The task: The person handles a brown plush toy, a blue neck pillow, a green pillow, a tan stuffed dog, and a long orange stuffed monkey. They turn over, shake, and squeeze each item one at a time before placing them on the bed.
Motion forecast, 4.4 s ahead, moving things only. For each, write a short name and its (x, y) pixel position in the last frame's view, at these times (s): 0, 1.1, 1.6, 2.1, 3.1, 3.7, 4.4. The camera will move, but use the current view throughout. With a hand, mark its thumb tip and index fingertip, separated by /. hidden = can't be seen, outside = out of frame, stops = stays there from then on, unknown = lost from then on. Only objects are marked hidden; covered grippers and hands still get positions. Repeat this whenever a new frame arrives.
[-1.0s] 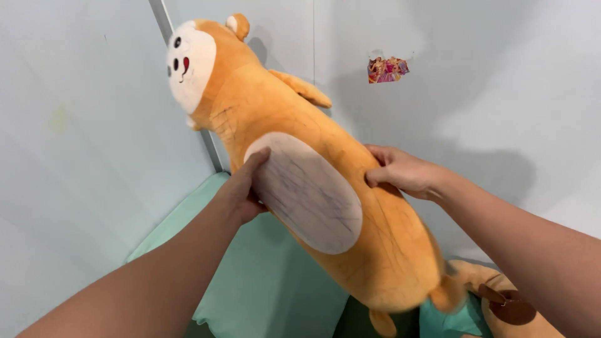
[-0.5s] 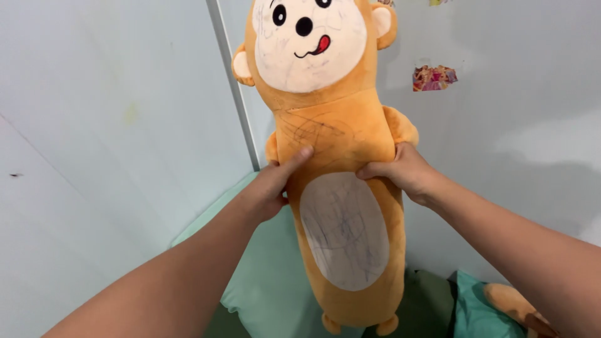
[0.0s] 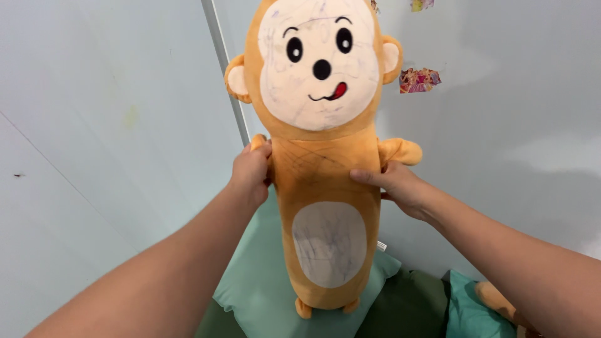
long orange stuffed monkey: (325, 164) (330, 178) (347, 185) (359, 187) (344, 166) (226, 211) (159, 255)
left hand: (270, 143)/(270, 135) (333, 152)/(300, 114) (335, 166)/(327, 117) (355, 190)/(325, 139) (319, 139)/(316, 130) (223, 210)/(194, 183) (235, 244)/(231, 223)
right hand: (353, 175)/(351, 168) (347, 153)/(355, 129) (337, 145)/(396, 112) (379, 152)/(391, 147) (363, 201)/(361, 184) (328, 225)/(328, 209) (356, 283)/(363, 278)

